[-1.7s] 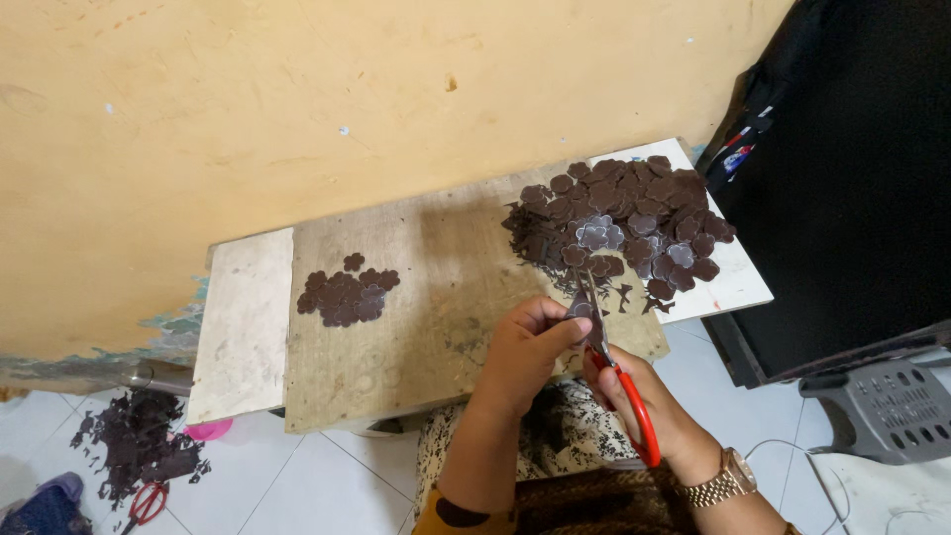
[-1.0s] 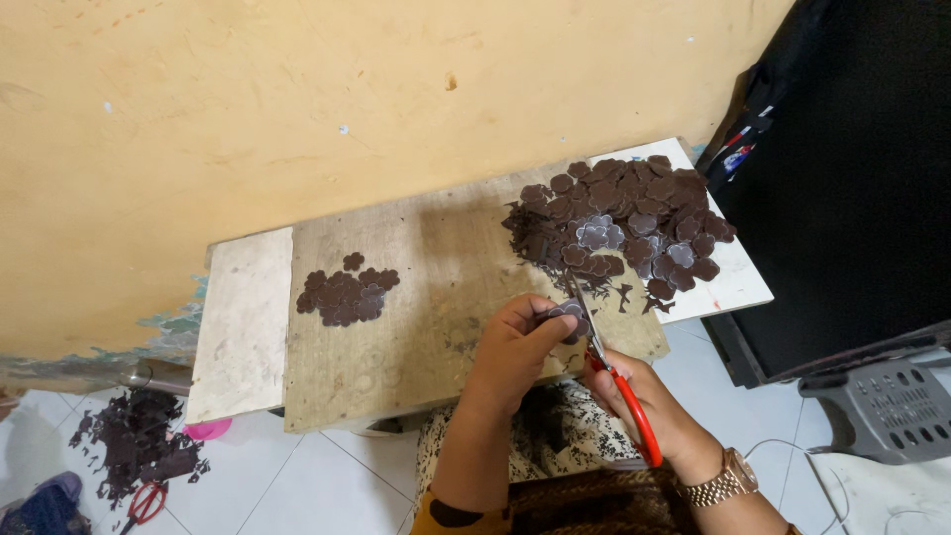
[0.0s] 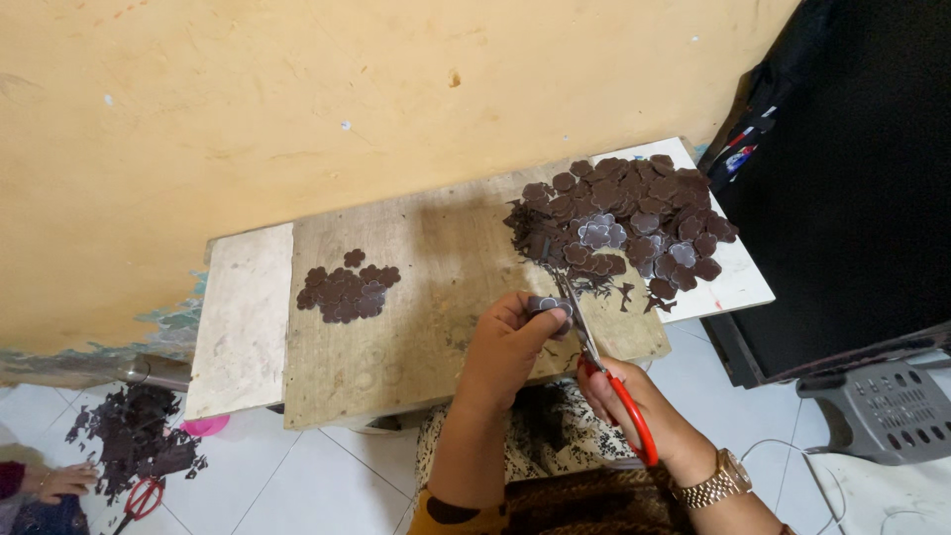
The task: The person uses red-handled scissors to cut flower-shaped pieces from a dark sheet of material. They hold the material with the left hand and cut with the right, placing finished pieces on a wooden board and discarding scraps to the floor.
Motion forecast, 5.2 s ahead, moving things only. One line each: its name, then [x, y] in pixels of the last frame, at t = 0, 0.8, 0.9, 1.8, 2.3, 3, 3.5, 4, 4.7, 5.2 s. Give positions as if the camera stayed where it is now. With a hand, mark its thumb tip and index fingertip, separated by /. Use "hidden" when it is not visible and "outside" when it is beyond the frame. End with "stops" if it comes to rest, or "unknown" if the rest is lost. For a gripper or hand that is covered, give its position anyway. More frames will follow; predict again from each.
dark brown flower piece: [550, 314] [549, 309] [548, 308] [548, 307] [544, 302] [558, 301] [557, 302] [555, 302] [555, 304] [569, 306]
left hand: [557, 314]/[555, 311] [556, 312]/[557, 311] [554, 310]/[554, 307] [561, 309]/[558, 308] [554, 311]/[550, 306] [562, 313]/[548, 291] [562, 313]/[546, 293] [558, 308]/[540, 289] [557, 311]/[537, 287] [571, 316]/[548, 290]

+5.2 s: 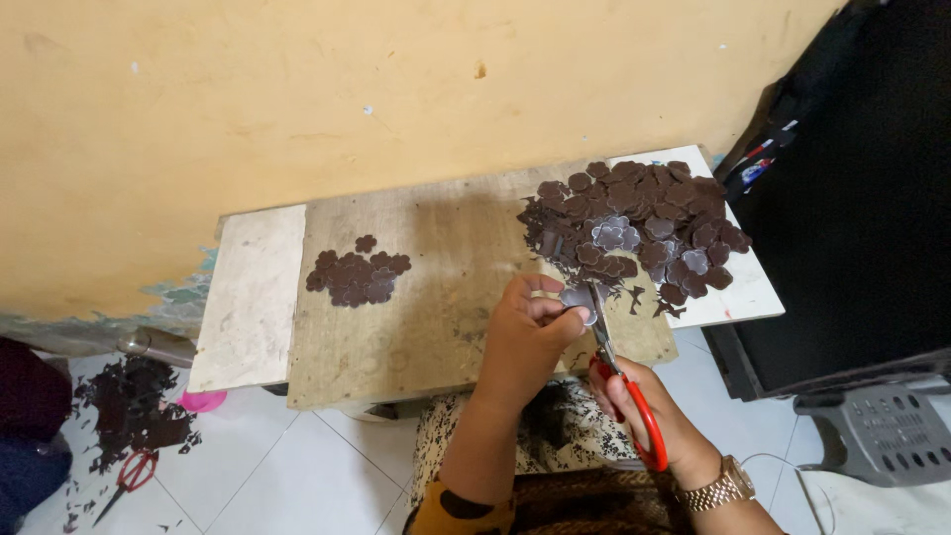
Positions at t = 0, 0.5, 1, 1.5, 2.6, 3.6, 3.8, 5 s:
left hand: [582, 314]/[560, 288] [576, 312]/[565, 302] [586, 321]/[581, 313] [591, 321]/[588, 311] [592, 331]/[591, 327] [570, 316]/[567, 315] [573, 318]/[570, 320] [576, 314]/[573, 320]
right hand: [614, 376]/[607, 402] [609, 377]/[609, 404] [614, 385]/[597, 402] [625, 376]/[594, 393] [622, 373]/[609, 399] [612, 375]/[587, 390] [610, 379]/[573, 376] [607, 376]/[599, 398]

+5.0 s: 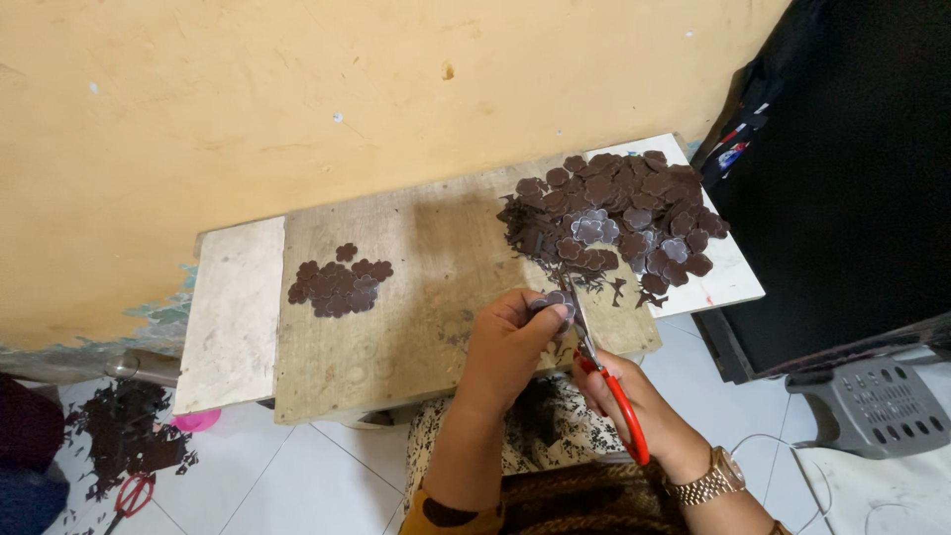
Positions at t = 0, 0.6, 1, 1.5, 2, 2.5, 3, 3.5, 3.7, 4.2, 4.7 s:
left hand: [559, 310]/[556, 316] [560, 311]/[555, 317] [561, 318]/[555, 319] [559, 315]/[553, 304] [561, 316]/[544, 288] [562, 315]/[547, 288] [562, 320]/[543, 285] [558, 321]/[537, 287] stops
right hand: [592, 370]/[587, 393] [587, 372]/[590, 395] [589, 375]/[581, 393] [588, 373]/[592, 396] [590, 378]/[585, 396] [593, 374]/[592, 395] [600, 380]/[593, 396] [598, 382]/[605, 401] stops

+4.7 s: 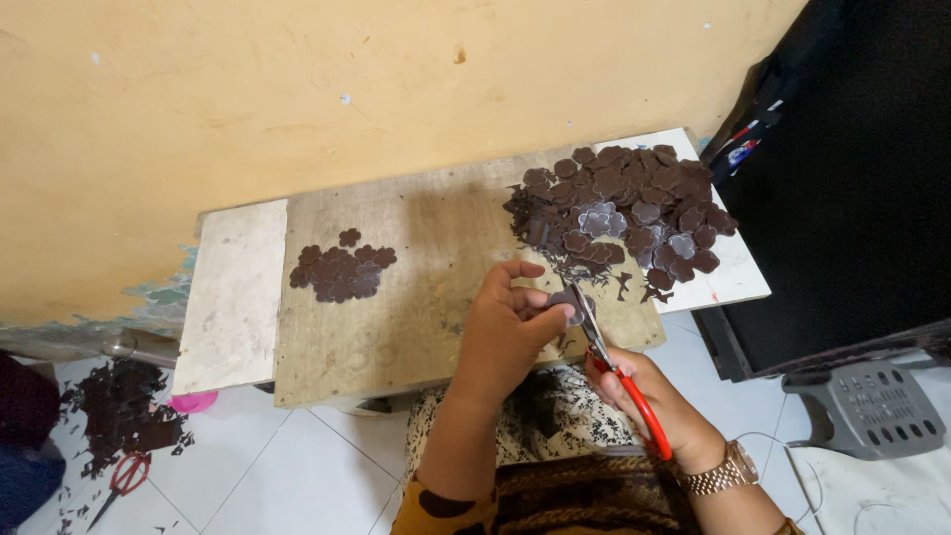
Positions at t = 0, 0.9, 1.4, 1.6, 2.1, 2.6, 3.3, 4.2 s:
red-handled scissors: [609, 363] [608, 360] [618, 377] [619, 369] [626, 364] [627, 356] [625, 360] [628, 365]
dark brown flower piece: [566, 305] [568, 301] [591, 324] [591, 320] [609, 320] stops
left hand: [566, 311]/[542, 271] [571, 310]/[548, 280] [589, 330]/[584, 323] [589, 323]/[584, 321] [605, 324]/[599, 312] [607, 327]/[606, 331] [609, 325]/[604, 331] [602, 324]/[595, 324]
right hand: [603, 374]/[607, 395] [606, 368]/[591, 388] [627, 397]/[575, 371] [634, 390]/[574, 358] [635, 377]/[589, 380] [638, 374]/[603, 389] [630, 373]/[596, 380] [639, 376]/[605, 394]

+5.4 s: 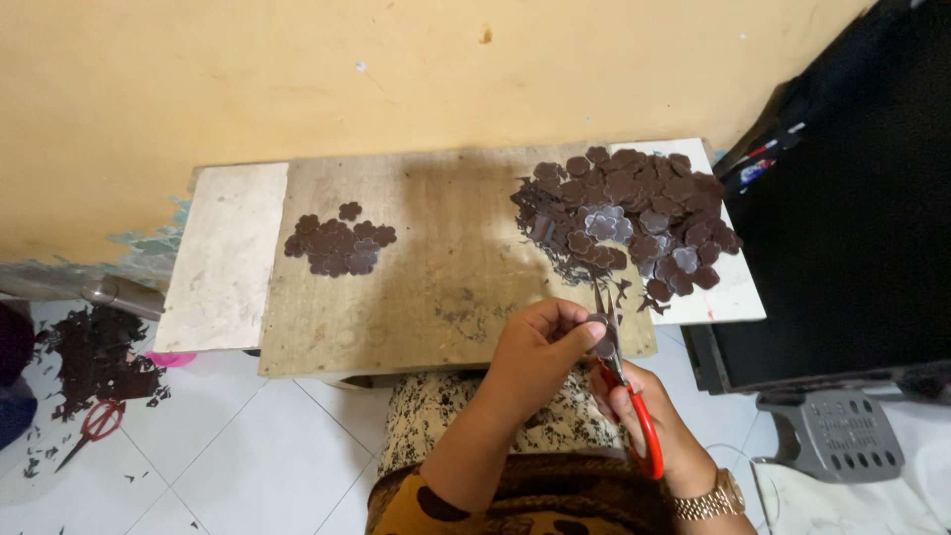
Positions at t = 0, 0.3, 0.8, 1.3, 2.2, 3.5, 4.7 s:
red-handled scissors: [620, 373] [618, 374] [613, 378] [611, 377] [612, 378] [610, 376] [593, 365]
dark brown flower piece: [599, 331] [594, 337] [587, 337] [582, 335] [580, 335] [568, 321] [582, 320]
right hand: [619, 385]/[604, 403] [612, 382]/[606, 404] [606, 387]/[594, 404] [602, 386]/[607, 408] [603, 386]/[607, 410] [601, 380]/[602, 410] [565, 373]/[570, 387]

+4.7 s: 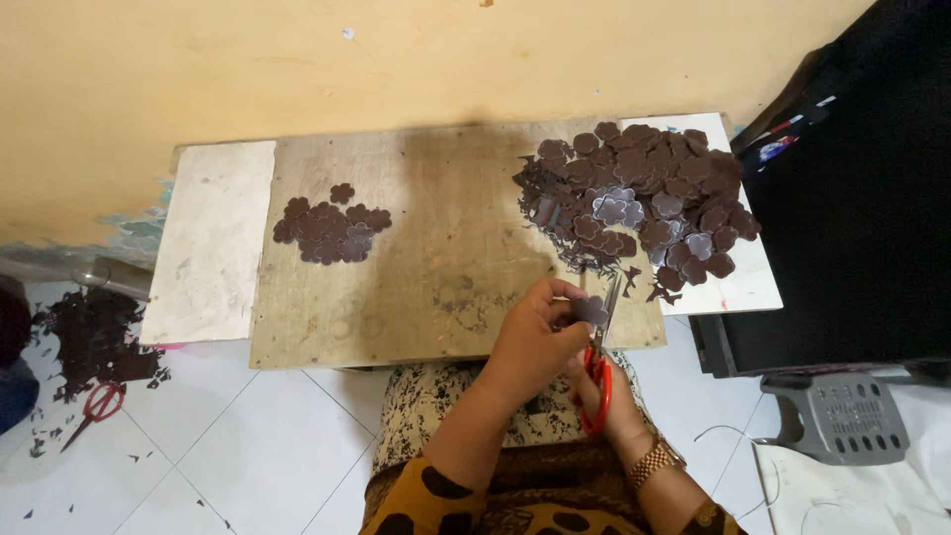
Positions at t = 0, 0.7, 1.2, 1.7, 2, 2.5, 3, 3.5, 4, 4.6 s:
red-handled scissors: [597, 352] [601, 356] [605, 360] [613, 359] [612, 362] [622, 371] [611, 376] [591, 373] [597, 362] [597, 351]
dark brown flower piece: [588, 311] [544, 317] [528, 255] [374, 231] [280, 216] stops
dark brown flower piece: [587, 227] [587, 227] [587, 227] [587, 227] [587, 227] [587, 227] [587, 227] [587, 227] [584, 229] [637, 227]
left hand: [584, 328]/[583, 298] [552, 321]/[550, 312] [533, 250]/[522, 230] [371, 221]/[290, 215] [404, 236]/[349, 217] [326, 206]/[252, 197] [341, 223]/[306, 192] [471, 293]/[424, 253] [588, 246]/[570, 221] [618, 245]/[613, 220]
right hand: [569, 360]/[574, 375] [571, 363]/[575, 376] [576, 363]/[576, 373] [583, 361]/[581, 370] [584, 366]/[584, 373] [600, 370]/[589, 370] [582, 384]/[583, 381] [564, 378]/[568, 396] [574, 368]/[573, 389] [570, 348]/[567, 373]

